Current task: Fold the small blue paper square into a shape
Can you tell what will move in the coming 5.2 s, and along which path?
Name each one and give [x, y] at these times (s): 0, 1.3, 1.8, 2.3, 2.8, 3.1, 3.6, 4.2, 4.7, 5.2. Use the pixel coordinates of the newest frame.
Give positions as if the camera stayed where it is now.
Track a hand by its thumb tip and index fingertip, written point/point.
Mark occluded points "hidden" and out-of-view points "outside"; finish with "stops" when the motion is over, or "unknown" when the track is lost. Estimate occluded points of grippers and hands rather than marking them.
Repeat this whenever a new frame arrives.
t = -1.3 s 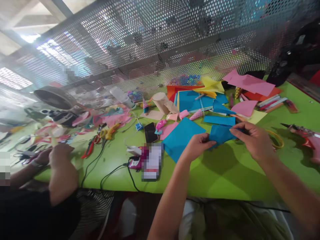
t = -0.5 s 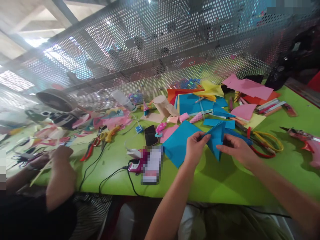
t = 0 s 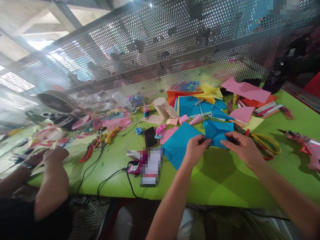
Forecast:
small blue paper square: [216, 135] [225, 148] [224, 148] [220, 146] [218, 146] [216, 146] [215, 149] [217, 158] [219, 162] [217, 161]
left hand: [212, 139]/[206, 144] [216, 143]/[213, 149] [215, 144]/[215, 148] [213, 141]/[213, 142] [213, 139]/[212, 142] [211, 136]/[210, 143] [213, 139]/[211, 145] [216, 144]/[214, 148] [218, 147]/[216, 152] [217, 146]/[215, 151]
right hand: [220, 141]/[223, 141] [220, 143]/[222, 139] [227, 135]/[228, 130] [227, 136]/[230, 132] [228, 136]/[228, 130] [227, 137]/[227, 139] [222, 149]/[222, 149] [223, 140]/[223, 134] [218, 143]/[222, 145] [217, 147]/[220, 146]

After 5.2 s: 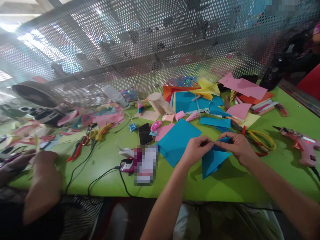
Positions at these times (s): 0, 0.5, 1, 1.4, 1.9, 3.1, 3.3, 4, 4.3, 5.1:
small blue paper square: [214, 159] [212, 157] [220, 144] [216, 142] [213, 143] [209, 143] [211, 144] [215, 143] [218, 148] [222, 146]
left hand: [214, 144]/[212, 148] [212, 142]/[209, 147] [212, 138]/[212, 138] [211, 136]/[208, 137] [210, 133]/[205, 138] [207, 135]/[205, 140] [209, 135]/[206, 140] [212, 139]/[210, 139] [214, 142]/[214, 145] [213, 140]/[214, 135]
right hand: [214, 144]/[218, 143] [221, 134]/[220, 132] [226, 131]/[230, 132] [223, 135]/[226, 134] [221, 139]/[223, 138] [216, 140]/[216, 140] [215, 140]/[217, 142] [218, 138]/[220, 141] [216, 140]/[217, 140] [221, 137]/[222, 138]

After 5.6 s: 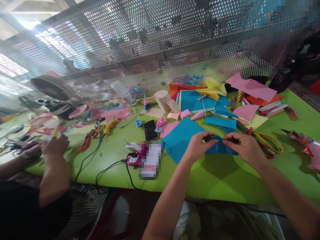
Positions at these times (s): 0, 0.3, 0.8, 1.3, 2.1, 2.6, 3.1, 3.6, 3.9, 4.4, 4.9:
small blue paper square: [219, 146] [213, 145] [215, 141] [221, 143] [224, 140] [225, 137] [228, 144] [224, 144] [220, 138] [219, 134] [218, 134]
left hand: [219, 140]/[217, 138] [215, 135]/[211, 138] [212, 132]/[208, 134] [216, 135]/[212, 137] [217, 134]/[214, 136] [216, 134]/[215, 132] [212, 135]/[212, 134] [217, 133]/[212, 137] [212, 130]/[208, 132] [214, 134]/[211, 137] [215, 135]/[212, 140]
right hand: [220, 140]/[222, 142] [221, 141]/[222, 141] [236, 128]/[235, 127] [230, 132]/[231, 135] [223, 137]/[222, 133] [225, 137]/[225, 132] [228, 137]/[229, 137] [228, 139]/[223, 135] [223, 138]/[221, 135] [221, 140]/[222, 139] [221, 141]/[223, 139]

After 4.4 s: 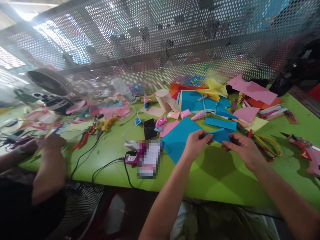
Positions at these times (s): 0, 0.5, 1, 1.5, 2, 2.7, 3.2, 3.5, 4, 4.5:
small blue paper square: [220, 135] [219, 135] [218, 133] [219, 133] [225, 130] [225, 129] [225, 130] [224, 130] [221, 132] [220, 132]
left hand: [215, 135]/[211, 138] [216, 136]/[212, 141] [217, 136]/[211, 141] [218, 136]/[211, 140] [214, 135]/[212, 141] [213, 132]/[210, 139] [217, 135]/[213, 137] [217, 138]/[215, 127] [218, 139]/[216, 129] [219, 138]/[218, 133]
right hand: [222, 141]/[223, 141] [222, 142]/[223, 141] [225, 140]/[226, 139] [227, 140]/[225, 138] [232, 134]/[234, 136] [234, 134]/[237, 136] [232, 134]/[236, 138] [231, 135]/[234, 138] [226, 140]/[230, 142] [228, 137]/[230, 130]

